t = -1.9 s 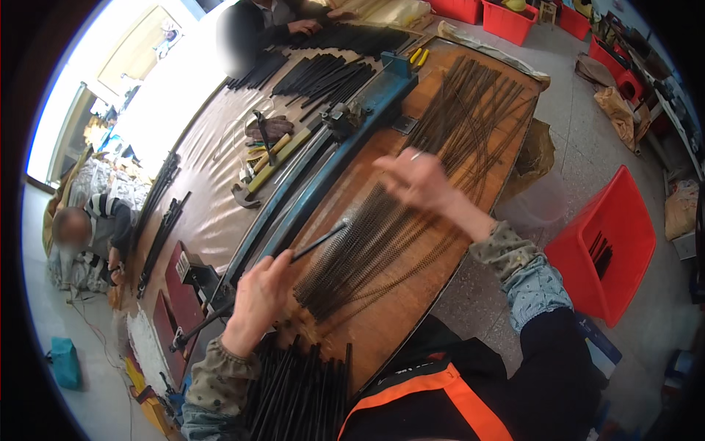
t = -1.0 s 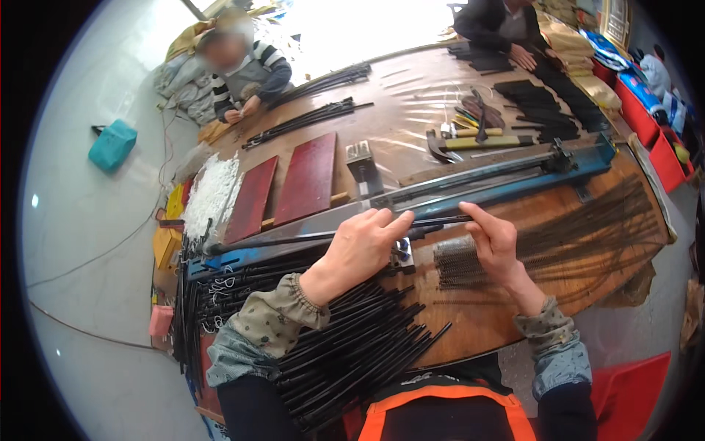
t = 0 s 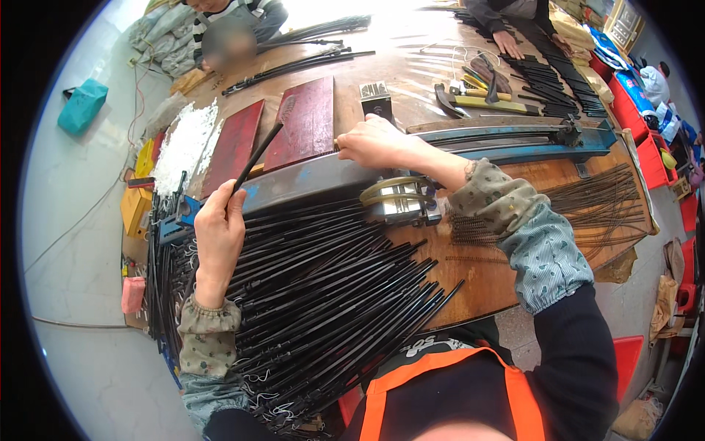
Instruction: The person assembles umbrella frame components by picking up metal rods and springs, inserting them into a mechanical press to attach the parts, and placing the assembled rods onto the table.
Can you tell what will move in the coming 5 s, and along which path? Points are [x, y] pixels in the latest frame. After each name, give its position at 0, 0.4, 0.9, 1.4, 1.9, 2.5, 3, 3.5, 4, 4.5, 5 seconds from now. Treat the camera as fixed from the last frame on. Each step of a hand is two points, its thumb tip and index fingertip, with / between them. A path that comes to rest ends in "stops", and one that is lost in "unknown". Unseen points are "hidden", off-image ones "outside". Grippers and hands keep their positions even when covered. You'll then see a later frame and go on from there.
black umbrella shaft rod: [226, 201] [259, 181] [290, 171] [280, 173] [282, 178] [256, 150] [227, 115] stops
black umbrella shaft rod: hidden hidden hidden hidden hidden hidden hidden [313, 285] [341, 273] [405, 170] [421, 159]
long thin coil spring: [319, 55] [459, 129] [463, 133] [457, 134] hidden hidden hidden hidden hidden hidden hidden
long thin coil spring: hidden hidden hidden hidden hidden hidden hidden [537, 224] [552, 231] [598, 219] [550, 210]
left hand: [239, 192]/[233, 182] [310, 166]/[312, 154] [360, 152]/[354, 150] [360, 149]/[352, 151] [359, 150]/[349, 154] [312, 146]/[309, 140] [330, 276]/[335, 260] [368, 268]/[375, 246] [397, 266]/[404, 247] [465, 191]/[478, 174] [436, 167]/[456, 153]
right hand: [342, 153]/[349, 147] [511, 122]/[511, 122] [524, 128]/[527, 126] [509, 143]/[504, 128] [465, 188]/[462, 173] [465, 250]/[457, 241] [461, 241]/[462, 238] [446, 230]/[445, 231] [459, 245]/[456, 227] [532, 194]/[543, 168] [503, 180]/[515, 147]

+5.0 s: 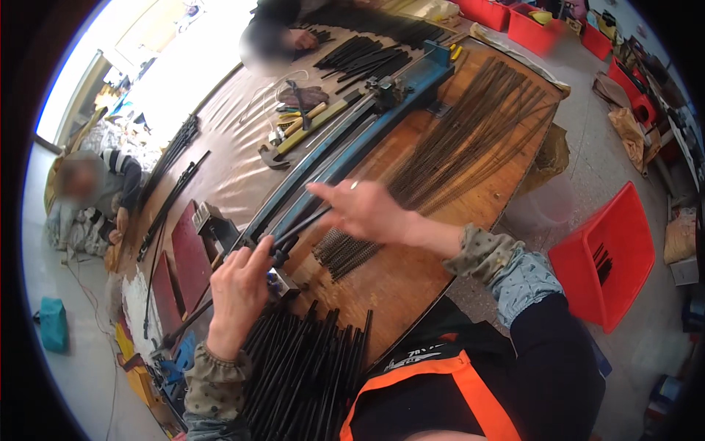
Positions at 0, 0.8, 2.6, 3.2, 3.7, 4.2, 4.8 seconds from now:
black umbrella shaft rod: [242, 270] [152, 351] [160, 376] [186, 324] [190, 324] [190, 318] [196, 318]
long thin coil spring: [402, 198] [228, 183] [140, 246] [301, 173] [309, 169] [272, 207] hidden
left hand: [261, 262]/[265, 239] [163, 323]/[156, 315] [157, 358]/[153, 354] [217, 283]/[213, 282] [226, 267]/[223, 270] stops
right hand: [332, 215]/[322, 176] [306, 195]/[298, 190] [218, 274]/[219, 270] [349, 121]/[345, 118] [355, 116]/[355, 111] [333, 184]/[315, 178] [309, 239]/[296, 236]

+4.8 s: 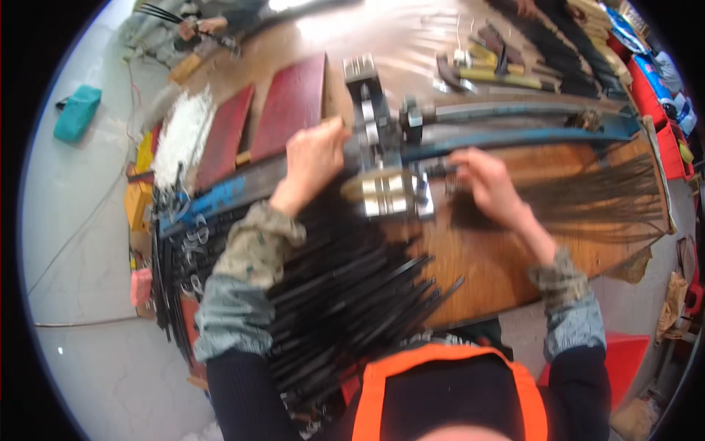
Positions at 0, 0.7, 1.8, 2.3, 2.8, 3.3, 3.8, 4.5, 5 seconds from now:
black umbrella shaft rod: [281, 162] hidden [266, 40] hidden hidden hidden hidden hidden hidden
black umbrella shaft rod: hidden hidden [349, 257] [386, 237] [460, 140] [466, 158] [442, 160] [446, 190] [392, 192]
long thin coil spring: hidden hidden [575, 237] [570, 228] [594, 194] [601, 204] [597, 206] [567, 219] [572, 207]
left hand: [349, 130]/[339, 136] [326, 252]/[316, 251] [437, 252]/[426, 242] [451, 241]/[445, 226] [483, 159]/[514, 139] [485, 171]/[504, 156] [458, 178]/[487, 163] [462, 218]/[499, 206] [456, 219]/[489, 193]
right hand: [462, 171]/[454, 158] [469, 223]/[471, 217] [471, 242]/[466, 232] [476, 245]/[473, 212] [578, 168]/[586, 147] [588, 170]/[593, 163] [585, 179]/[584, 180] [614, 167]/[621, 167] [626, 174]/[628, 172]

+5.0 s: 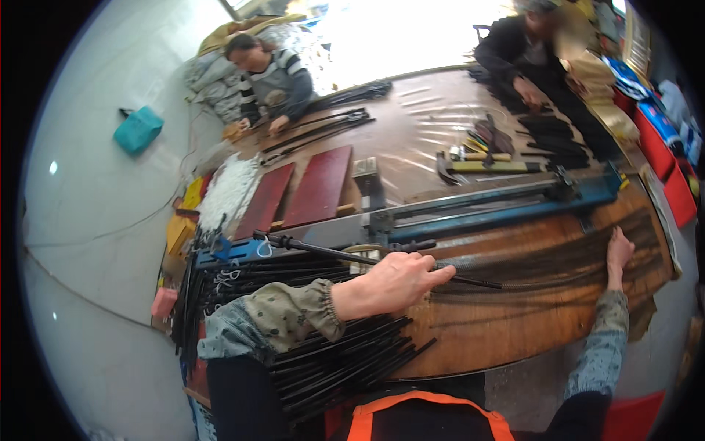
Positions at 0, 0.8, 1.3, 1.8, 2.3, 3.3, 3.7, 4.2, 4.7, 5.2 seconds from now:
black umbrella shaft rod: [374, 262] [320, 263] [242, 234] [231, 253] [247, 258] [295, 230] [304, 230] [305, 226] [303, 227] [298, 228]
long thin coil spring: [567, 278] [527, 261] [405, 164] [321, 137] [415, 193] [431, 205] [455, 202] [440, 203] hidden hidden
left hand: [424, 286]/[451, 265] [364, 268]/[386, 252] [272, 216]/[274, 203] [242, 247]/[240, 235] [288, 237]/[290, 227] [354, 215]/[346, 218] [332, 221]/[324, 223] [357, 216]/[348, 219] [349, 217]/[342, 221] [346, 219]/[337, 220]
right hand: [618, 231]/[621, 229] [452, 252]/[448, 240] [470, 221]/[468, 211] [348, 211]/[354, 205] [485, 188]/[486, 185] [477, 240]/[473, 227] [439, 246]/[440, 230] [477, 203]/[471, 188] [466, 234]/[461, 222] [463, 223]/[464, 215]

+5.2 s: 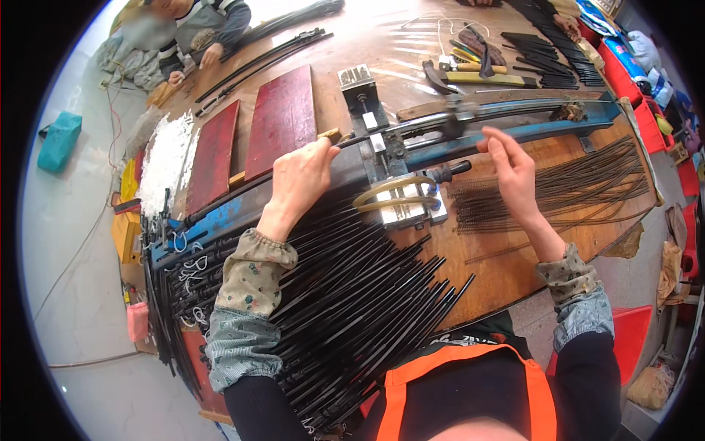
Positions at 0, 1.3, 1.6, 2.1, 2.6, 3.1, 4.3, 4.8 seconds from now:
black umbrella shaft rod: [272, 174] [312, 338] [425, 304] [480, 309] [474, 305] [483, 315] [461, 327] [451, 307]
long thin coil spring: hidden [516, 234] [552, 303] [560, 316] [570, 305] [554, 318] [586, 298] [527, 302]
left hand: [336, 148]/[324, 152] [334, 323]/[330, 318] [465, 299]/[454, 298] [511, 311]/[501, 308] [500, 300]/[491, 298] [506, 318]/[497, 316] [497, 318]/[481, 315] [483, 307]/[469, 306]
right hand: [492, 140]/[487, 131] [624, 217]/[628, 206] [658, 361]/[657, 361] [590, 319]/[587, 309] [566, 313]/[562, 302] [548, 327]/[548, 309] [535, 314]/[537, 298] [524, 312]/[530, 304]

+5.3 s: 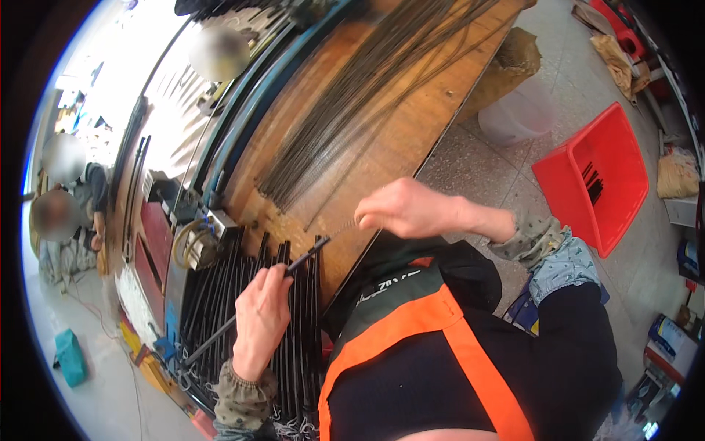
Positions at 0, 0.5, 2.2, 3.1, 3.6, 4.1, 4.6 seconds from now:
black umbrella shaft rod: [259, 295] [257, 303] [253, 292] [260, 287] [253, 289] [249, 284] [259, 280]
long thin coil spring: [352, 224] [349, 241] [354, 237] [391, 215] [373, 214] [378, 198] [386, 206]
left hand: [294, 278]/[290, 272] [294, 283]/[290, 277] [283, 281]/[283, 264] [288, 278]/[291, 260] [276, 280]/[276, 250] [269, 274]/[271, 250] [280, 275]/[283, 253]
right hand: [362, 237]/[359, 226] [355, 246]/[346, 235] [368, 207]/[360, 202] [481, 80]/[472, 79] [515, 75]/[492, 71] [478, 84]/[496, 85] [494, 92]/[492, 80]

